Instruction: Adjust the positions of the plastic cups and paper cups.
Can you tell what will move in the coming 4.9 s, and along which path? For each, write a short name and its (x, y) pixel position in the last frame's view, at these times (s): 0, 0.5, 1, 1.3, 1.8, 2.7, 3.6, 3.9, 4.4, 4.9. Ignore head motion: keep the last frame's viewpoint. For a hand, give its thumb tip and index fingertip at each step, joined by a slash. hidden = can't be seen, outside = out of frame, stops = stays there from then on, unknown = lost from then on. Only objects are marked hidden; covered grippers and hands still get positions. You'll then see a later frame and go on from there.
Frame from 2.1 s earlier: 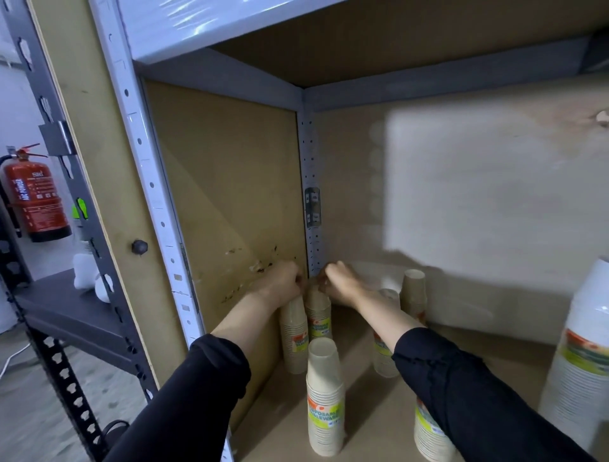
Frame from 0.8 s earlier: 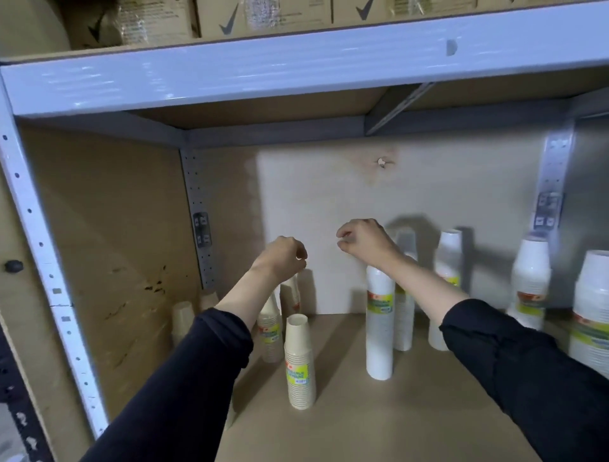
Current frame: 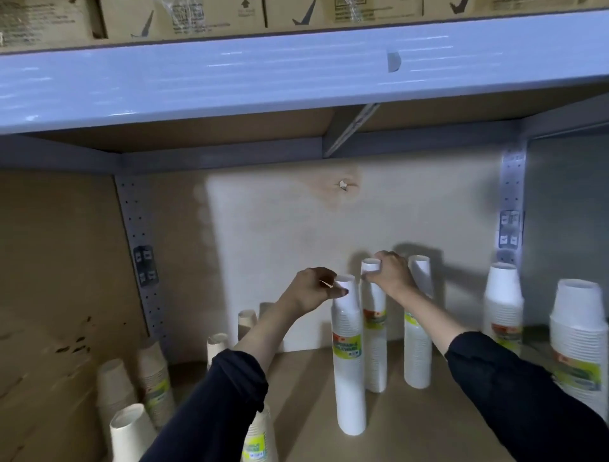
tall white plastic cup stack: (348, 354) (345, 353) (337, 380) (339, 384) (338, 382) (328, 386) stops
tall white plastic cup stack: (375, 326) (370, 327) (376, 382) (376, 394) (375, 392) (371, 325) stops
tall white plastic cup stack: (418, 326) (418, 326) (418, 326) (418, 326) (418, 326) (418, 326) (429, 323) (437, 331) (434, 383) (354, 421)
tall white plastic cup stack: (503, 324) (503, 324) (503, 324) (503, 324) (503, 324) (503, 324) (506, 342) (501, 343) (496, 389) (404, 416)
left hand: (345, 291)/(337, 279) (346, 291)/(337, 289) (345, 303)/(327, 309) (348, 305)/(333, 306) (345, 301)/(327, 296) (411, 250)/(398, 235) (433, 263)/(416, 262) (445, 271)/(428, 266) (437, 281)/(413, 276) (365, 299)/(343, 295)
right hand: (365, 275)/(376, 262) (361, 279)/(371, 261) (363, 302)/(366, 278) (362, 308)/(366, 284) (357, 307)/(364, 280) (454, 256)/(459, 243) (488, 282)/(501, 277) (483, 283)/(489, 271) (473, 292)/(470, 280) (390, 314)/(388, 301)

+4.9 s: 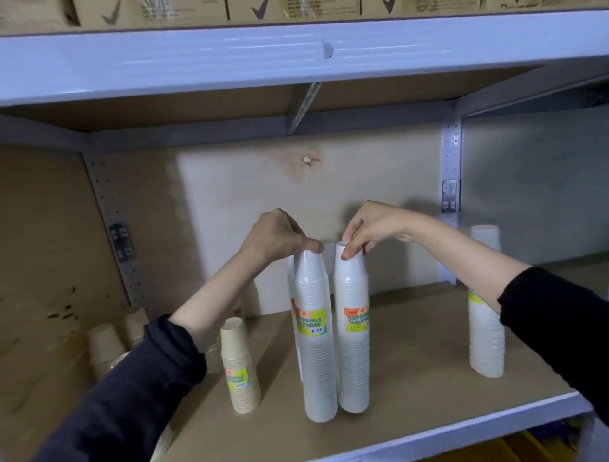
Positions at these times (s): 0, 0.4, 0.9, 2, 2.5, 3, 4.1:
tall white plastic cup stack: (353, 327) (346, 326) (346, 323) stops
left hand: (322, 245)/(306, 245) (322, 255)/(301, 256) (323, 256)/(296, 258) (313, 266)/(301, 256) (314, 269)/(301, 256) (321, 242)/(310, 228) (436, 349)/(429, 343)
right hand: (343, 257)/(341, 247) (333, 262)/(333, 252) (331, 259)/(329, 249) (333, 262)/(328, 250) (328, 264)/(328, 249) (342, 233)/(344, 229) (469, 244)/(486, 231)

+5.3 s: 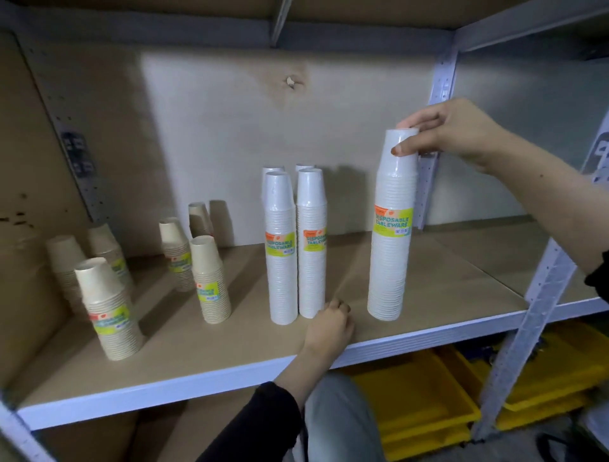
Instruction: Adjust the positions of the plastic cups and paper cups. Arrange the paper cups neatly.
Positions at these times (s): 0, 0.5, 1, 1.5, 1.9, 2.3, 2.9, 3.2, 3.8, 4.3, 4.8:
tall white plastic cup stack: (392, 228) (307, 254) (306, 262) stops
short beige paper cup stack: (177, 255) (177, 255) (177, 255) (177, 255) (177, 255) (177, 255) (177, 255) (177, 255) (165, 244) (159, 238) (144, 232)
short beige paper cup stack: (201, 223) (201, 223) (201, 223) (201, 223) (201, 223) (201, 223) (201, 223) (201, 223) (193, 226) (193, 227) (185, 224)
left hand: (347, 312)/(342, 310) (270, 329)/(263, 331) (262, 320)/(257, 322) (263, 312)/(257, 313) (263, 311)/(257, 312) (256, 305)/(252, 305) (213, 241)/(211, 239) (157, 205)/(158, 197) (172, 218)/(164, 204) (175, 227)/(177, 216) (170, 226)/(171, 215)
right hand: (396, 154)/(393, 135) (307, 185)/(305, 161) (295, 198)/(295, 181) (301, 195)/(294, 178) (299, 197)/(291, 178) (292, 181)/(295, 175) (212, 168)/(216, 156) (196, 180)/(203, 173) (191, 203)/(199, 204) (194, 209)/(202, 208) (200, 218)/(207, 209)

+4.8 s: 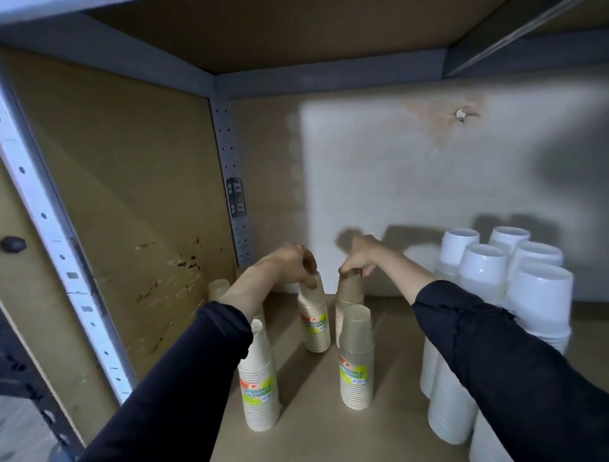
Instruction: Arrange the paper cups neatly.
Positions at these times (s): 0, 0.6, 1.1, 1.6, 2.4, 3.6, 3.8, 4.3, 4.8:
short beige paper cup stack: (258, 381) (258, 381) (258, 381) (258, 381) (283, 376) (336, 363) (335, 359) (335, 358) (330, 358)
short beige paper cup stack: (314, 314) (330, 332) (330, 332) (334, 293) stops
short beige paper cup stack: (349, 300) (370, 316) (371, 319) (361, 297) stops
short beige paper cup stack: (356, 359) (356, 359) (356, 359) (356, 359) (360, 362) (373, 361) (373, 362) (370, 361) (366, 363)
left hand: (315, 283)/(314, 269) (337, 294)/(333, 281) (338, 298)/(336, 281) (310, 292)/(313, 281) (290, 328)/(278, 313) (337, 329)/(328, 300) (335, 327)/(325, 298) (338, 323)/(325, 305) (322, 315)/(316, 297)
right hand: (344, 274)/(354, 268) (350, 293)/(361, 282) (351, 294)/(366, 279) (354, 294)/(364, 277) (351, 337)/(358, 316) (363, 325)/(359, 306) (363, 327)/(359, 308) (363, 325)/(355, 309) (346, 290)/(350, 288)

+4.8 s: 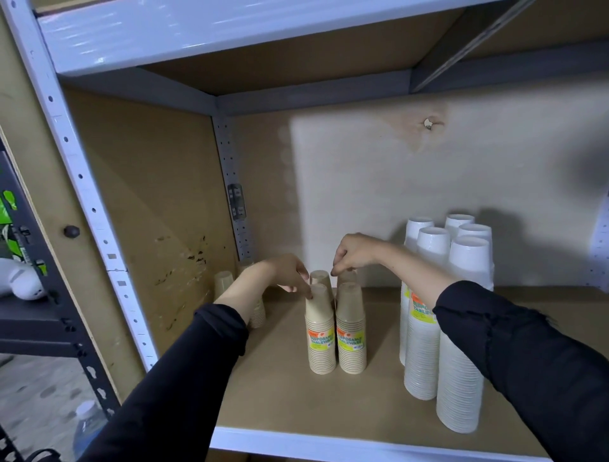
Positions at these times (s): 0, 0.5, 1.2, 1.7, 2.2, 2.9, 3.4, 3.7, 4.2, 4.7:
short beige paper cup stack: (224, 285) (224, 285) (219, 286) (215, 331) (271, 399) (325, 377) (329, 367) stops
short beige paper cup stack: (255, 307) (255, 307) (253, 298) (264, 315) (314, 358) (355, 356) stops
left hand: (311, 295)/(307, 282) (240, 262)/(235, 263) (235, 275)/(226, 274) (236, 294)/(222, 287) (279, 318)/(279, 304) (322, 315)/(327, 304) (327, 315)/(334, 299) (323, 315)/(331, 299) (323, 316)/(327, 298) (315, 310)/(310, 297)
right hand: (330, 273)/(335, 272) (282, 257)/(283, 252) (241, 276)/(245, 262) (251, 295)/(252, 278) (301, 325)/(301, 306) (342, 325)/(345, 307) (348, 320)/(349, 306) (342, 322)/(345, 306) (346, 318)/(343, 304) (350, 298)/(360, 295)

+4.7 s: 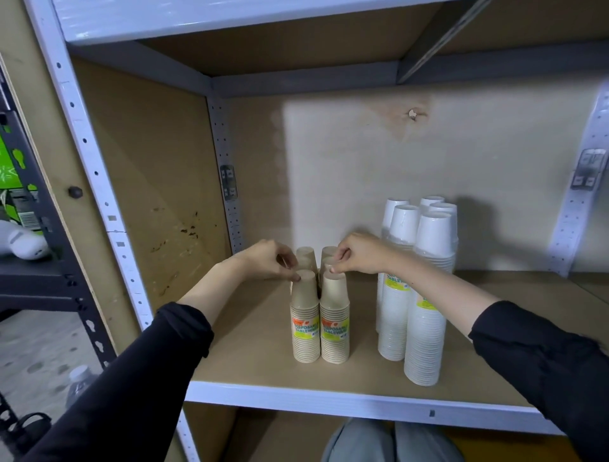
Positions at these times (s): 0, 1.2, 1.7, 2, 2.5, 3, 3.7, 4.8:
left hand: (300, 278)/(295, 267) (317, 354)/(293, 324) (316, 356)/(292, 324) (316, 359)/(289, 324) (316, 359)/(290, 324) (316, 358)/(291, 325) (293, 363)/(275, 361) (408, 374)/(370, 335)
right hand: (331, 267)/(341, 265) (327, 355)/(352, 323) (327, 356)/(350, 323) (327, 357)/(352, 325) (326, 357)/(353, 328) (327, 357)/(353, 329) (350, 363)/(356, 376) (422, 383)/(452, 343)

